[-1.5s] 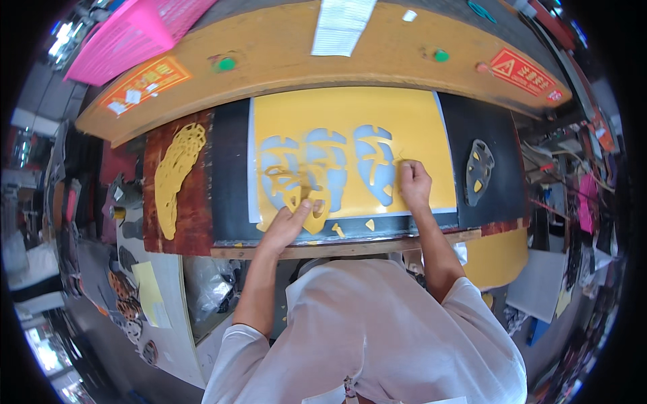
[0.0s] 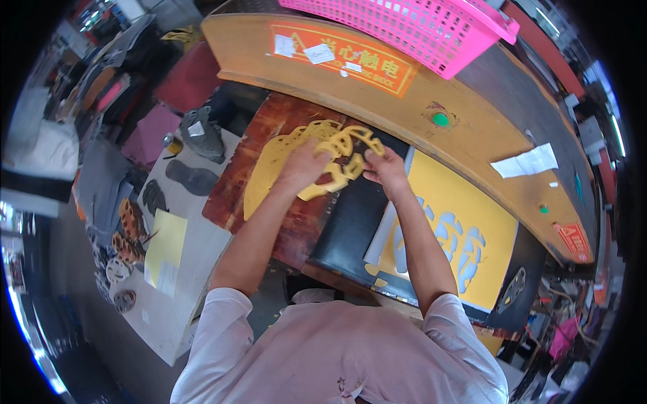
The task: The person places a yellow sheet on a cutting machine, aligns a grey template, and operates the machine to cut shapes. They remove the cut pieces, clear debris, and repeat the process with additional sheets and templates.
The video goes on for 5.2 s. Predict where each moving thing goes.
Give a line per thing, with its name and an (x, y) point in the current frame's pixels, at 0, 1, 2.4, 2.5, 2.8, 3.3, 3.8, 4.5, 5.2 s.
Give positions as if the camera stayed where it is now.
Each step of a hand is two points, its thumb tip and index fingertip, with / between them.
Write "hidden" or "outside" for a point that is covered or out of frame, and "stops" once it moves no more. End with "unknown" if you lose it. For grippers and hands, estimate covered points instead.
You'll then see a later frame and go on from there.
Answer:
grey metal cutting die: (515, 288) (517, 282) (517, 222) (517, 222) (517, 222) (517, 222) (517, 222) (525, 260) (525, 293)
sliding wooden table with black mat: (409, 222) (409, 222) (444, 218) (448, 212) (450, 207) (480, 220) (468, 220) (461, 252) (461, 252)
left hand: (329, 153)/(317, 139) (448, 276)/(456, 262) (446, 244)/(443, 243) (449, 230)/(446, 229) (460, 203)/(456, 202) (458, 198)/(450, 198) (459, 232)/(454, 234) (468, 291)/(465, 292) (478, 245)/(474, 239)
right hand: (368, 150)/(367, 149) (499, 289)/(509, 290) (507, 257)/(508, 252) (506, 254)/(505, 250) (529, 214)/(522, 213) (495, 225)/(495, 229) (493, 254)/(492, 255) (511, 263)/(509, 251) (506, 292)/(512, 285)

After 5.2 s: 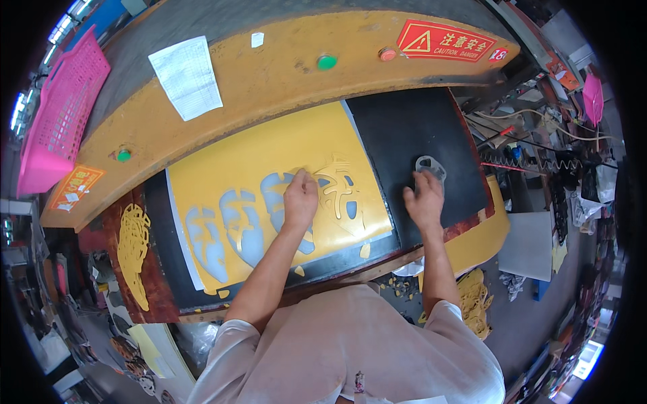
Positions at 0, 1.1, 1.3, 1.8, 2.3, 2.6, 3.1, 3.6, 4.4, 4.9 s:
grey metal cutting die: (431, 176) (421, 186) stops
yellow cut-out shoe piece: (342, 195) (342, 195) (342, 195) (321, 184) (323, 193) (325, 192) (312, 188) (323, 198) (321, 178) (322, 181)
left hand: (310, 177)/(308, 172) (304, 162)/(303, 160) (304, 159)/(303, 158) (307, 148)/(304, 146) stops
right hand: (411, 189)/(416, 173) (324, 165)/(330, 165) (315, 162)/(326, 169) (320, 165)/(328, 171) (316, 198)/(323, 199) (325, 184)/(329, 185) (316, 177)/(316, 159) (320, 175)/(320, 172) (334, 161)/(340, 161) (330, 160)/(333, 161)

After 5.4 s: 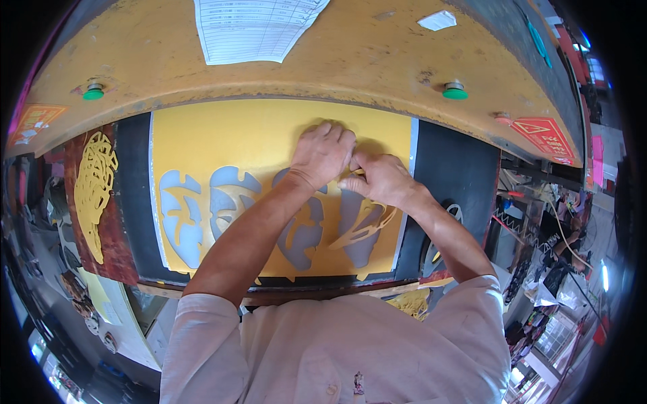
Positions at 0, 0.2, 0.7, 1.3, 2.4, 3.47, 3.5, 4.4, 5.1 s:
yellow cut-out shoe piece: (366, 221) (369, 217) (376, 206) (470, 176) (325, 301) (194, 335) (185, 341) (150, 267) (89, 192)
left hand: (346, 147)/(342, 144) (347, 145)/(343, 143) (346, 146)/(340, 142) (338, 147)/(334, 143) (303, 291)/(290, 273) (201, 285)/(209, 264) (196, 277)/(209, 256) (145, 268)/(153, 245) (121, 232)/(114, 215)
right hand: (350, 173)/(355, 169) (353, 175)/(362, 172) (360, 172)/(369, 176) (461, 155)/(461, 168) (365, 233)/(349, 235) (264, 294)/(252, 292) (258, 304)/(246, 301) (206, 224)/(207, 226) (225, 287)/(222, 278)

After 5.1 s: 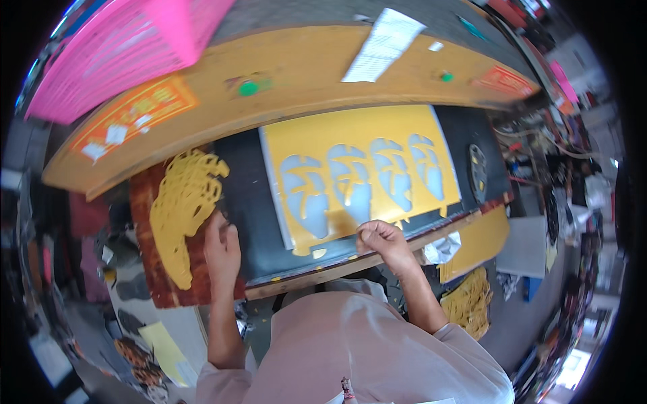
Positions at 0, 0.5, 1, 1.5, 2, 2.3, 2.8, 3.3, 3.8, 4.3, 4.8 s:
cigarette: (347, 390) (391, 393) outside (439, 392) (414, 316) (351, 312) (161, 290) (118, 279) (121, 273) (120, 274) hidden
left hand: (231, 229)/(221, 214) (358, 274)/(367, 263) (369, 250)/(380, 234) (368, 247)/(383, 233) (386, 266)/(395, 251) (292, 319)/(287, 308) (201, 326)/(190, 324) (209, 328)/(198, 326) stops
right hand: (364, 232)/(357, 231) outside/(480, 396) outside/(506, 396) outside/(504, 372) (411, 333)/(415, 319) (350, 327)/(350, 314) (163, 301)/(157, 296) (112, 289)/(112, 287) (116, 280)/(116, 280) stops

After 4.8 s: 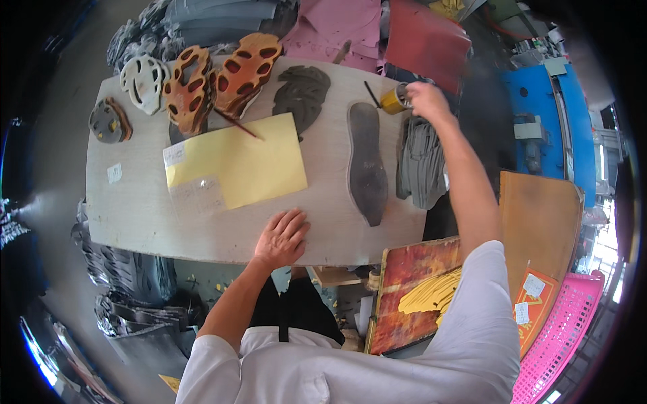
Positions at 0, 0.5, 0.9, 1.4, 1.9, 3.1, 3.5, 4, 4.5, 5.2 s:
small yellow scraps: hidden hidden hidden (376, 402) (376, 402) (371, 399) (371, 399) outside outside hidden
left hand: (302, 242)/(307, 224) (295, 230)/(303, 214) (300, 213)/(309, 197) (368, 387)/(378, 387) (379, 364)/(386, 357) (367, 389)/(367, 384) (368, 390)/(369, 386) (376, 402)/(372, 401) outside/(370, 400) (369, 369)/(373, 366)
right hand: (412, 95)/(403, 89) (305, 289)/(305, 286) (308, 387)/(307, 381) (289, 387)/(290, 380) outside (363, 397)/(368, 392) (364, 397)/(368, 393) (371, 402)/(371, 400) outside (300, 397)/(299, 395)

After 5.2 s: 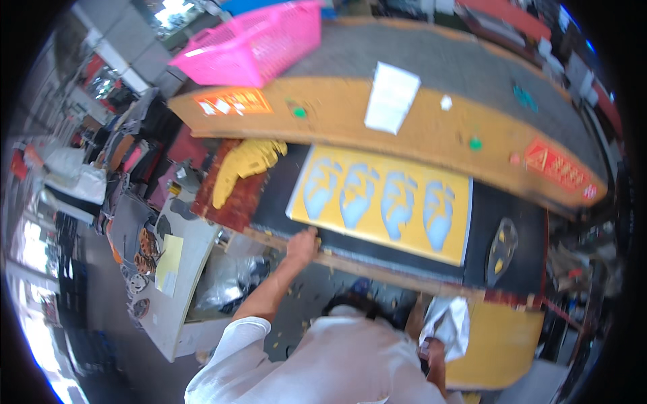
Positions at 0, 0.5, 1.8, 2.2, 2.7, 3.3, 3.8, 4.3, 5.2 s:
grey metal cutting die: (501, 250) (501, 250) (501, 250) (501, 250) (500, 250) (509, 264) (494, 318) (506, 318) (507, 313)
left hand: (316, 242)/(313, 237) (330, 240)/(324, 236) (361, 273)/(359, 257) (362, 276)/(361, 259) (363, 278)/(363, 262) (408, 291)/(410, 270) (404, 289)/(404, 272) stops
right hand: (428, 339)/(424, 339) (432, 317)/(431, 316) (457, 335)/(463, 330) (437, 334)/(436, 332) (491, 281)/(497, 278) (504, 267)/(513, 257) (509, 326)/(495, 308) (525, 326)/(509, 307) (523, 320)/(511, 305)

